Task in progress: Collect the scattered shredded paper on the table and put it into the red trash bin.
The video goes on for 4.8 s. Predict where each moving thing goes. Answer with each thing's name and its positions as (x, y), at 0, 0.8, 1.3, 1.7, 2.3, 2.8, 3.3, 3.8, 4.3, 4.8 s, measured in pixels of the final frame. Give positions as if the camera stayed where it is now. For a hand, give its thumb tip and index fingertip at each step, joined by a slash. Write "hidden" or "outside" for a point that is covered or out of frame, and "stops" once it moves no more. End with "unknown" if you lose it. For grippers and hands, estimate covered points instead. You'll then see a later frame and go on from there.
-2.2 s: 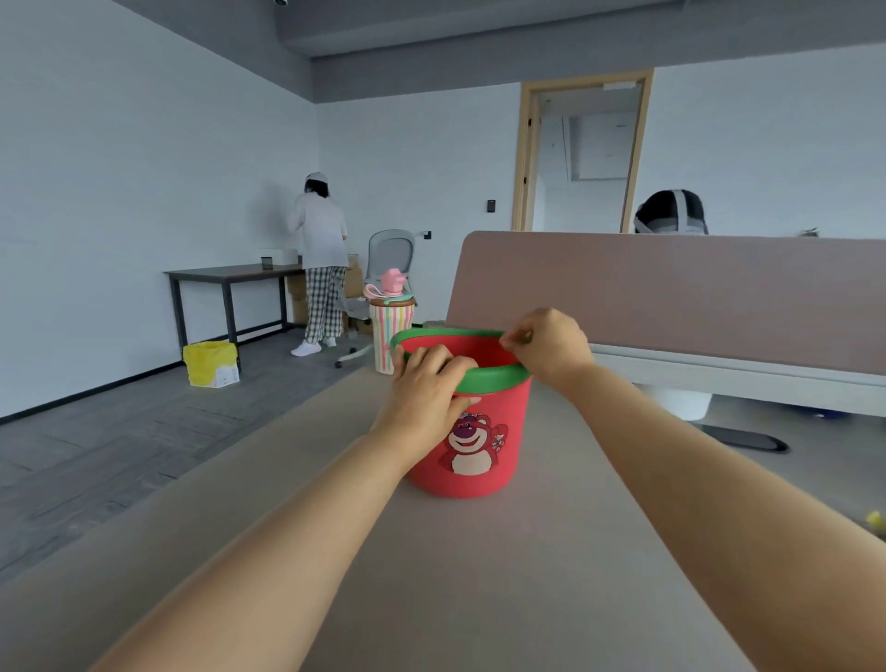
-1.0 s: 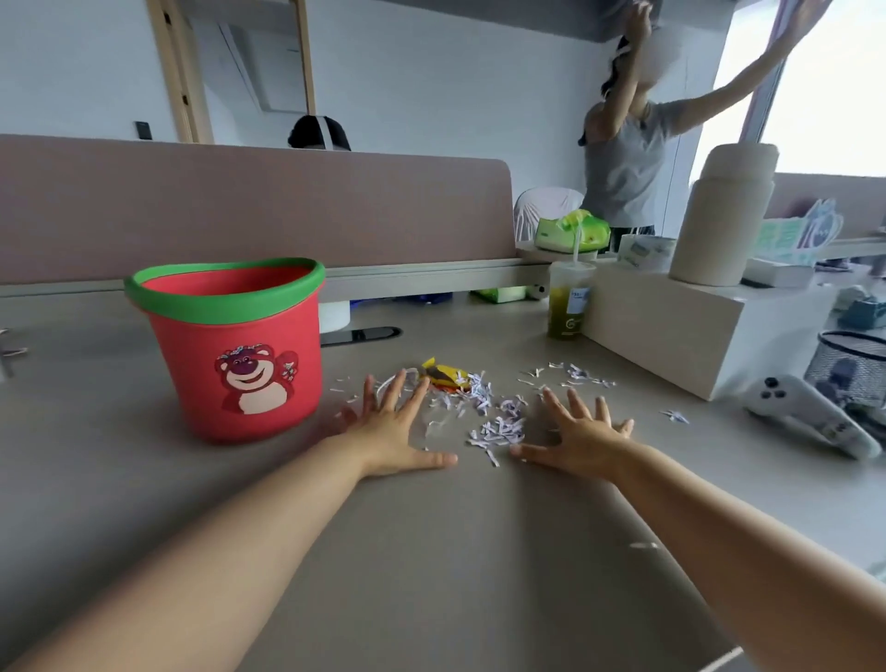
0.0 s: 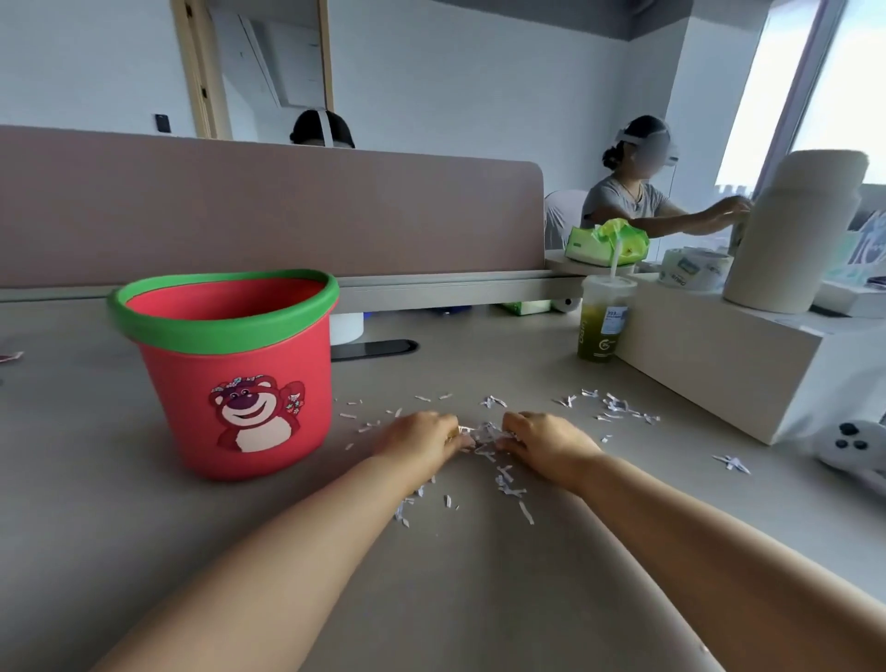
white shredded paper: (480, 438) (283, 214) (287, 210) (251, 236) (471, 468) (471, 468) (471, 468) (471, 468) (471, 468) (476, 461)
left hand: (472, 431)/(444, 435) (263, 194)/(260, 208) (275, 295)/(262, 275) (192, 273)/(184, 308) (168, 299)/(190, 280) (218, 278)/(237, 283) (409, 420)/(375, 383) (427, 408)/(394, 381) (464, 411)/(445, 377) (459, 415)/(462, 391)
right hand: (496, 438)/(513, 438) (339, 201)/(352, 227) (262, 183)/(285, 216) (209, 219)/(245, 245) (261, 289)/(231, 275) (296, 241)/(277, 243) (486, 402)/(480, 387) (484, 398)/(484, 382) (593, 397)/(617, 380) (512, 413)/(504, 397)

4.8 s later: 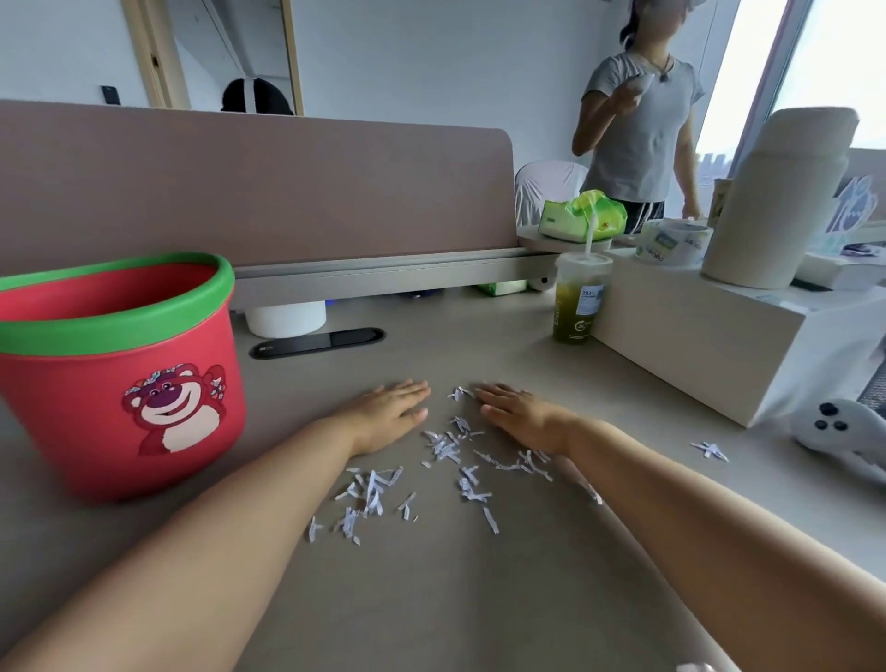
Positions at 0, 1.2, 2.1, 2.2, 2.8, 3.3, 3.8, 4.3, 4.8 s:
white shredded paper: (446, 457) (483, 465) (433, 476) (409, 478) (404, 456) (401, 443) (328, 314) (141, 189) (132, 272)
left hand: (424, 410)/(428, 384) (458, 520)/(449, 438) (413, 556)/(389, 420) (404, 545)/(376, 417) (412, 504)/(387, 410) (400, 453)/(387, 452) (269, 320)/(249, 368) (132, 255)/(116, 288) (91, 228)/(55, 277)
right hand: (481, 406)/(473, 387) (545, 466)/(534, 418) (472, 509)/(495, 420) (443, 487)/(459, 413) (404, 471)/(411, 407) (407, 449)/(422, 446) (311, 310)/(326, 337) (114, 176)/(137, 201) (84, 238)/(131, 251)

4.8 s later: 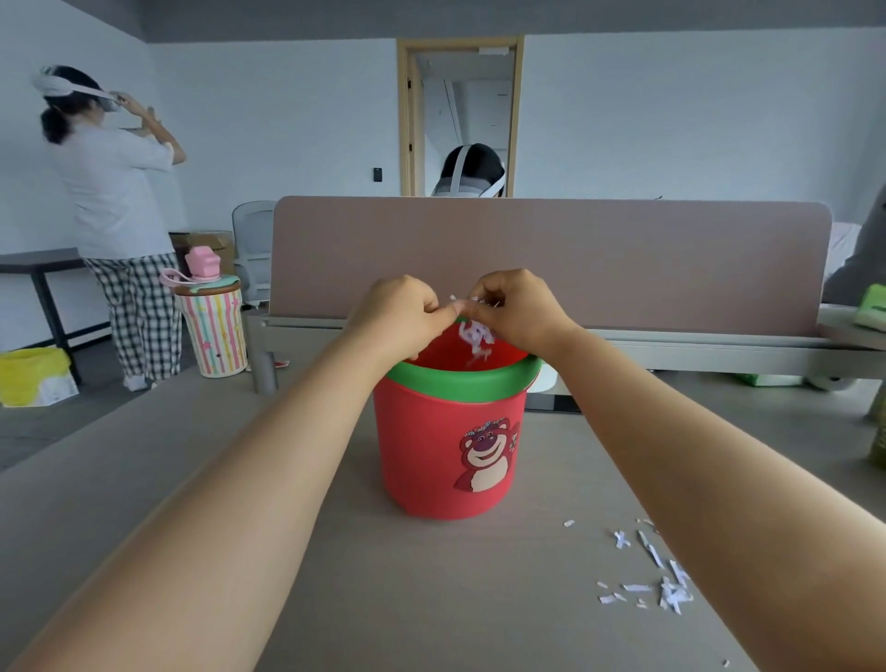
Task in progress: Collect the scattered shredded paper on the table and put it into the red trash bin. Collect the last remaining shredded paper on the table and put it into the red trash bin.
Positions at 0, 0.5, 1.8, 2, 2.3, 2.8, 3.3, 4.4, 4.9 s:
white shredded paper: (475, 333) (657, 577) (806, 638) (798, 641) (751, 665) (751, 665) (704, 648) (705, 569) (666, 527)
left hand: (460, 297)/(430, 331) (429, 319)/(448, 333) (739, 620)/(741, 571) (723, 609)/(744, 573) (690, 588)/(703, 565) outside/(649, 563) (683, 659)/(637, 538) (695, 609)/(648, 570) (635, 528)/(617, 533)
right hand: (451, 303)/(470, 314) (471, 327)/(473, 329) (832, 620)/(781, 565) (841, 635)/(812, 612) (765, 601)/(731, 575) (767, 629)/(738, 602) (718, 658)/(689, 567) (724, 558)/(732, 561) (693, 531)/(705, 548)

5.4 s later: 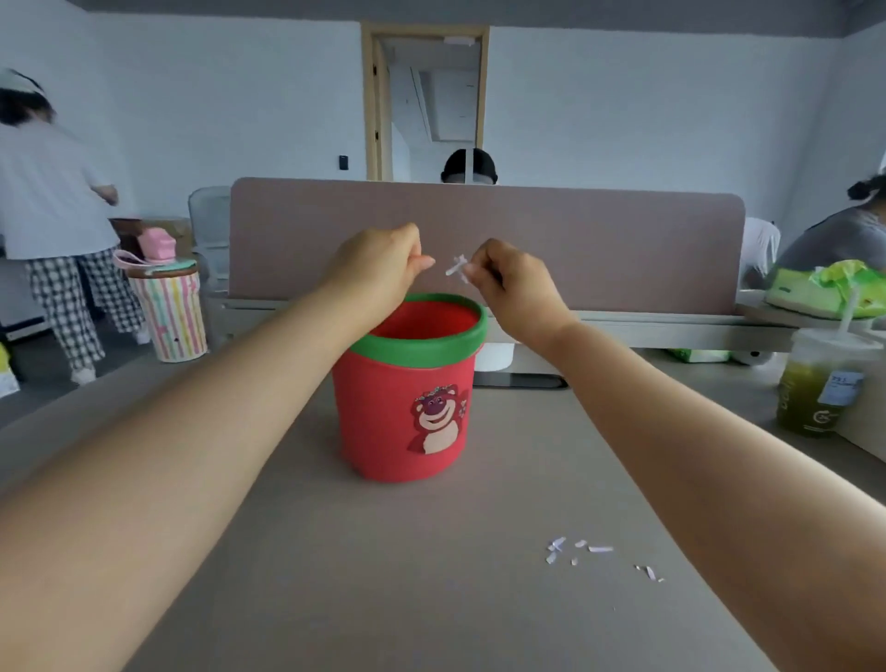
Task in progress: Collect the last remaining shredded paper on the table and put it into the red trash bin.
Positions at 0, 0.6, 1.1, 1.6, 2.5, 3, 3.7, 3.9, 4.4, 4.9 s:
white shredded paper: (458, 267) (578, 549) (578, 549) (593, 547) (580, 545) (589, 545) (471, 303) (613, 561) stops
left hand: (430, 249)/(411, 260) (395, 295)/(397, 302) (565, 443)/(560, 436) (573, 561)/(577, 551) (579, 565)/(580, 547) (587, 553)/(571, 543) (433, 285)/(426, 289) (390, 298)/(410, 307) (393, 309)/(413, 306) (580, 522)/(583, 504)
right hand: (466, 263)/(477, 278) (430, 292)/(432, 306) (596, 405)/(585, 409) (644, 577)/(637, 568) (598, 553)/(596, 543) (620, 543)/(615, 546) (494, 301)/(484, 306) (461, 303)/(435, 306) (467, 312)/(456, 297) (627, 525)/(616, 520)

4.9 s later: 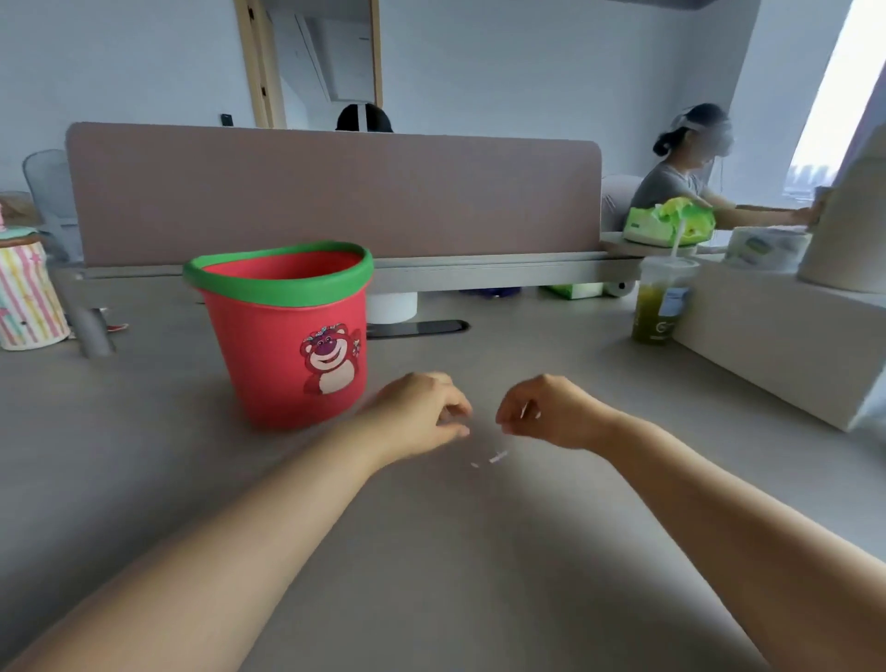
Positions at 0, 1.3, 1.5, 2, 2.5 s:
white shredded paper: (497, 457) (525, 455) (524, 458) hidden hidden
left hand: (466, 429)/(470, 416) (496, 481)/(503, 480) (500, 476)/(501, 475) (461, 453)/(468, 460) (266, 213)/(285, 222)
right hand: (507, 427)/(498, 425) (528, 446)/(522, 441) (523, 453)/(520, 445) (522, 453)/(510, 456) (361, 224)/(358, 231)

